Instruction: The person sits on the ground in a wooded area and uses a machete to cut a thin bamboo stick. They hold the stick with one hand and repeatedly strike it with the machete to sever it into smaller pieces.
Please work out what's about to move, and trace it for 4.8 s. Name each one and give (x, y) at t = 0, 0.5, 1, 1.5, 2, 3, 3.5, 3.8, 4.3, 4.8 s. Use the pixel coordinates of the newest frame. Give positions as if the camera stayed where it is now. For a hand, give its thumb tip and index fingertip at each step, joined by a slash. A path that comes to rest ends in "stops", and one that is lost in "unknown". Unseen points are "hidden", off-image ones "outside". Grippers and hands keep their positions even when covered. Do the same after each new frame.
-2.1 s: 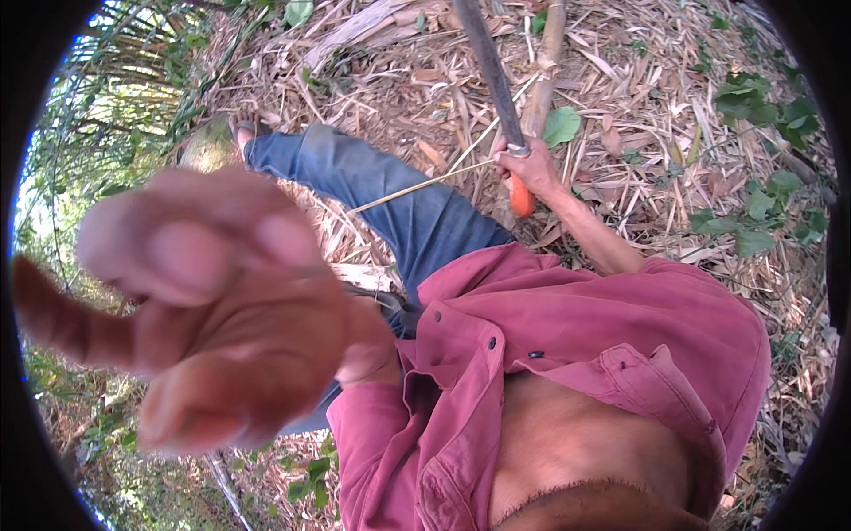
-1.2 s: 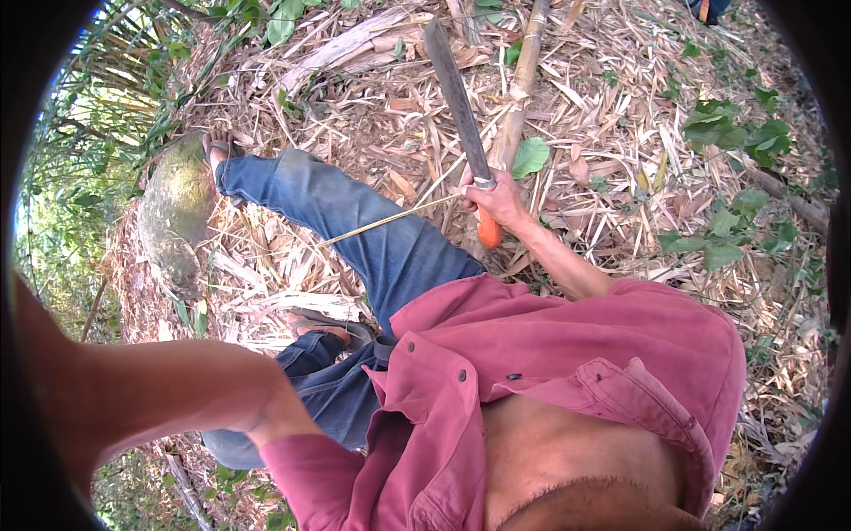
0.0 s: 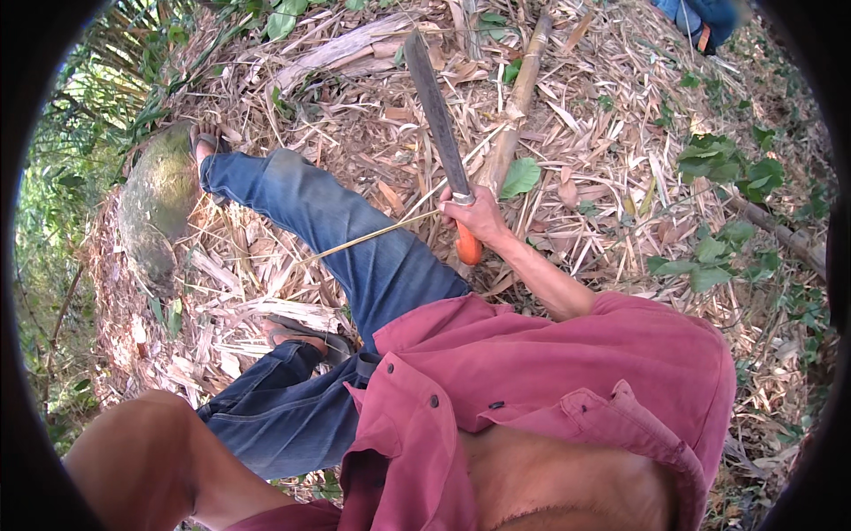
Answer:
machete with orange handle: (443, 139) (439, 138) (439, 119) (458, 105) (371, 140) (486, 94) (400, 136) (371, 148) (438, 107) (506, 103)
thin pale bamboo stick: (375, 235) (373, 236) (373, 230) (348, 241) (395, 179) (359, 199) (336, 214) (329, 205) (338, 163) (382, 129)
left hand: (119, 205)/(117, 155) (96, 215)/(91, 163) unknown
right hand: (442, 207)/(443, 200) (439, 204)/(440, 198) (440, 190)/(441, 184) (444, 180)/(446, 175) (434, 191)/(444, 177) (491, 154)/(497, 147) (408, 226)/(417, 222) (402, 241)/(407, 232) (428, 193)/(433, 183) (472, 140)/(475, 133)

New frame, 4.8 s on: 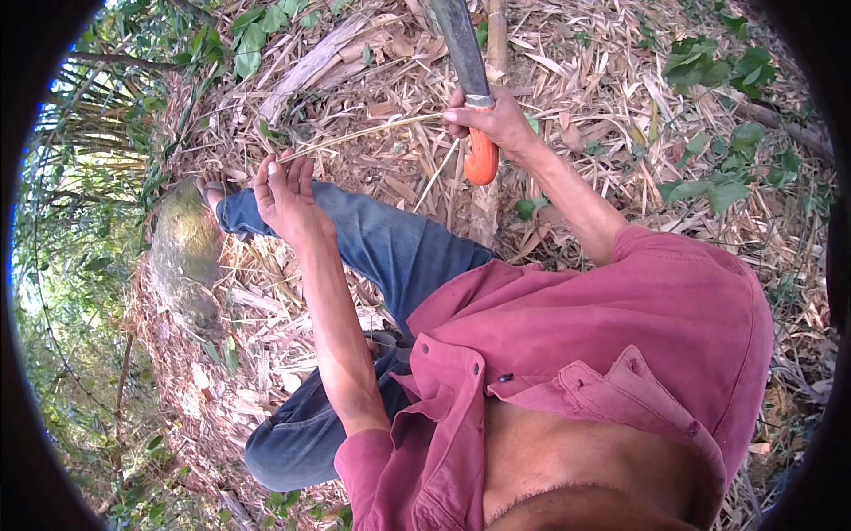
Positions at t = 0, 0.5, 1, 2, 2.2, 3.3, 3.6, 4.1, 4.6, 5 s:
machete with orange handle: (469, 69) (469, 72) (465, 91) (483, 158) (464, 171) (471, 170) (472, 170) (481, 176) (479, 173) (472, 174)
thin pale bamboo stick: (362, 131) (366, 131) (410, 143) (474, 165) (473, 167) (472, 171) (472, 170) (473, 166) (475, 173) (471, 173)
left hand: (270, 168)/(269, 159) (274, 164)/(276, 157) (341, 149)/(338, 145) (443, 172)/(445, 159) (448, 180)/(451, 164) (450, 185)/(453, 169) (451, 183)/(454, 167) (447, 176)/(451, 162) (451, 190)/(456, 175) (447, 192)/(451, 176)
right hand: (449, 114)/(451, 106) (451, 119)/(454, 112) (484, 143)/(492, 141) (507, 187)/(517, 200) (497, 205)/(511, 210) (497, 205)/(509, 211) (501, 205)/(513, 209) (513, 208)/(530, 217) (507, 205)/(522, 214) (505, 207)/(519, 210)

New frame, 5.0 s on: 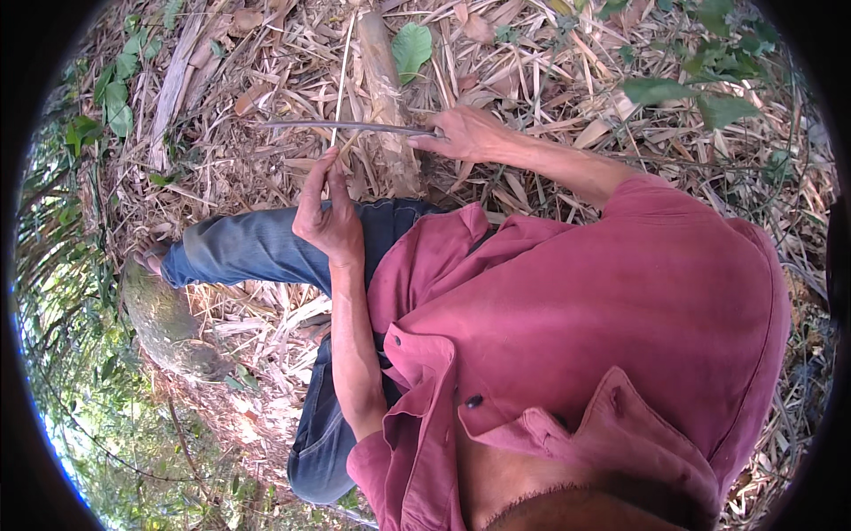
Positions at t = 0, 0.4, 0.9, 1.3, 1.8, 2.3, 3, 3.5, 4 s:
machete with orange handle: (366, 126) (371, 127) (382, 119) (377, 127) (375, 130) (380, 125) (386, 121) (368, 133) (382, 120)
thin pale bamboo stick: (354, 138) (353, 138) (349, 136) (362, 140) (363, 141) (371, 140) (366, 138) (353, 143) (351, 138)
left hand: (336, 171)/(330, 155) (332, 168)/(326, 151) (330, 166)/(324, 151) (345, 169)/(341, 155) (344, 172)/(340, 158) (357, 171)/(354, 156) (346, 173)/(341, 157) (333, 170)/(328, 156) (323, 169)/(320, 157)
right hand: (415, 149)/(438, 141) (418, 142)/(440, 132) (429, 137)/(461, 134) (428, 147)/(454, 140) (428, 151)/(454, 142) (429, 145)/(453, 138) (434, 141)/(461, 138) (423, 147)/(455, 141) (432, 137)/(460, 136)

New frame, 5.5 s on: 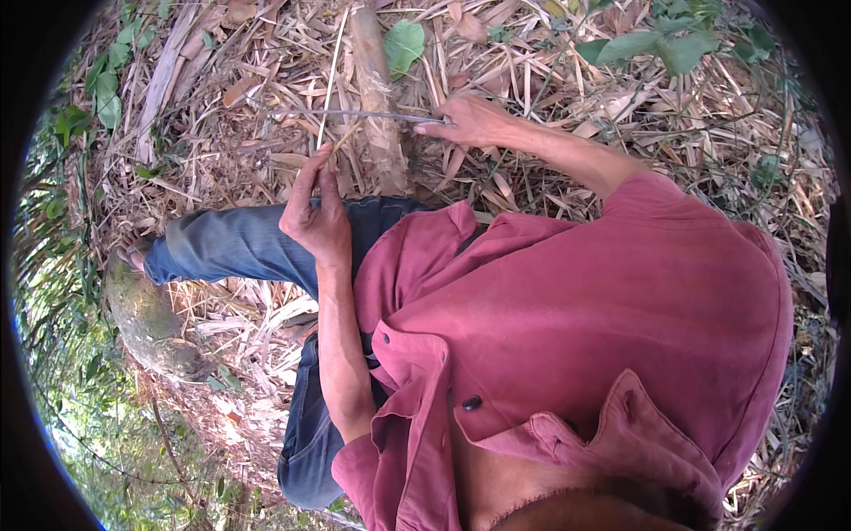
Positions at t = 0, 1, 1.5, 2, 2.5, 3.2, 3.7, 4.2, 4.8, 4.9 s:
machete with orange handle: (375, 114) (369, 124) (378, 115) (390, 104) (391, 107) (304, 92) (241, 110) (218, 162) (211, 94) (215, 68)
thin pale bamboo stick: (347, 134) (367, 140) (363, 137) (357, 131) (357, 129) (276, 167) (185, 164) (168, 150) (192, 142) (193, 141)
left hand: (323, 168)/(320, 150) (352, 170)/(352, 160) (350, 169)/(347, 157) (337, 168)/(332, 154) (334, 169)/(331, 150) (204, 188)/(201, 176) (242, 165)/(254, 147) (203, 196)/(219, 184) (219, 197)/(233, 191) (220, 199)/(234, 193)
right hand: (421, 133)/(453, 130) (423, 141)/(445, 133) (426, 125)/(451, 123) (431, 119)/(459, 116) (435, 122)/(461, 121) (362, 144)/(374, 133) (267, 170)/(270, 158) (282, 135)/(283, 113) (285, 69)/(279, 52) (276, 48)/(273, 31)

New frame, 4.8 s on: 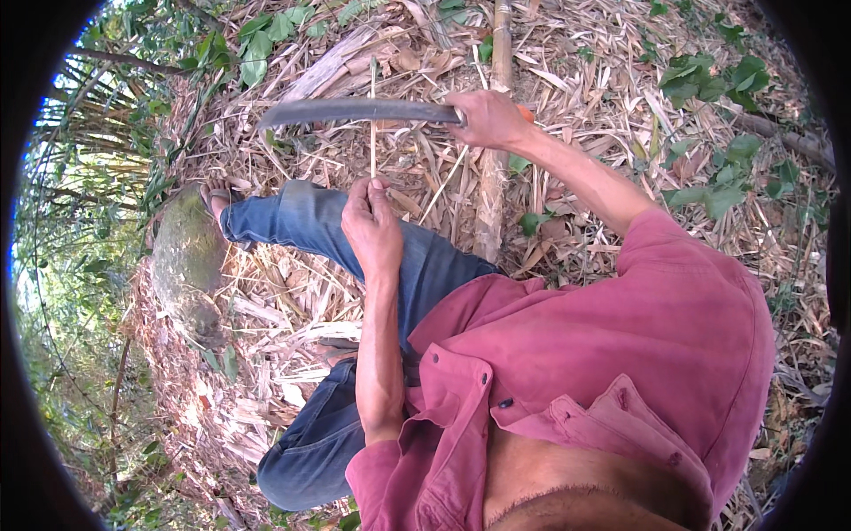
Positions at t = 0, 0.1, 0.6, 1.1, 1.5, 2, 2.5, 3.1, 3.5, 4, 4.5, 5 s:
machete with orange handle: (388, 110) (395, 93) (382, 137) (440, 127) (380, 193) (367, 208) (366, 210) (282, 228) (275, 249) (292, 247) (293, 250) (266, 279)
thin pale bamboo stick: (374, 133) (376, 132) (370, 129) (206, 268) hidden hidden hidden hidden hidden hidden hidden hidden
wider greenish bamboo strip: hidden hidden hidden hidden (275, 288) (275, 288) (274, 284) (253, 267) (280, 279) (291, 279) (285, 282) (278, 300)
left hand: (373, 185)/(382, 189) (375, 187)/(384, 191) (369, 189)/(386, 193) (225, 263)/(226, 256) (292, 320)/(293, 321) (299, 337)/(308, 336) (303, 303)/(306, 306) (309, 296)/(311, 291) (273, 346)/(275, 332) (262, 395)/(261, 392) (299, 379)/(303, 386) (213, 310)/(221, 297)
right hand: (452, 125)/(451, 111) (448, 106)/(448, 92) (440, 140)/(440, 132) (447, 158)/(460, 157) (418, 232)/(433, 227) (406, 238)/(422, 233) (403, 239)/(419, 233) (300, 259)/(315, 236) (293, 280)/(293, 273) (314, 282)/(315, 273) (317, 284)/(319, 276) (326, 300)/(324, 292)

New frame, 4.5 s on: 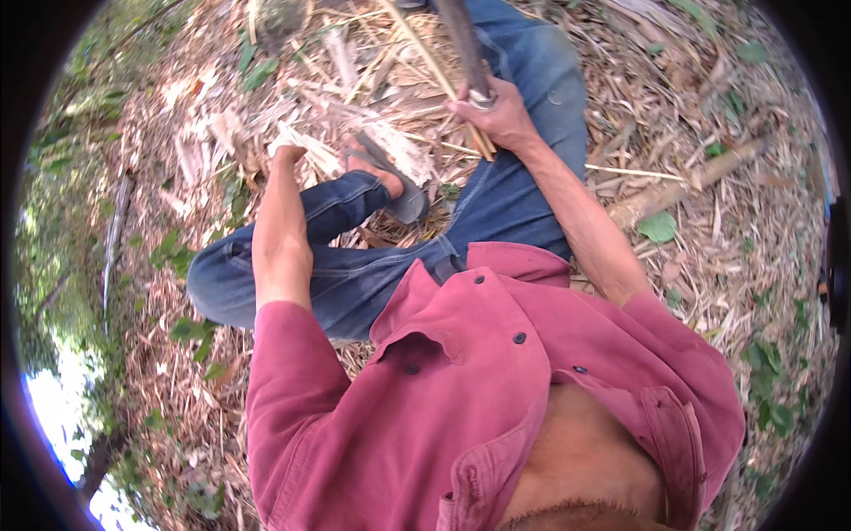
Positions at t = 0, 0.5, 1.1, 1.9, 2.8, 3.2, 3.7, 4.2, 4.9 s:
machete with orange handle: (469, 60) (414, 48) (485, 41) (381, 26) (377, 28) (399, 41) (397, 68) (414, 51) (426, 41)
wider greenish bamboo strip: (436, 73) (399, 75) (377, 48) (392, 52) (395, 51) (408, 55) (394, 68) (394, 41) (412, 32)
left hand: (301, 144)/(297, 151) (324, 17)/(343, 15) (327, 14)/(322, 4) (384, 42)/(367, 33) outside outside outside (359, 11)/(364, 2) (403, 9)/(392, 4)
right hand: (451, 106)/(459, 103) (438, 125)/(443, 118) (481, 73)/(461, 81) (415, 66)/(420, 68) (411, 72)/(436, 81) (423, 70)/(446, 87) (418, 87)/(436, 100) (423, 67)/(443, 74) (429, 50)/(451, 62)

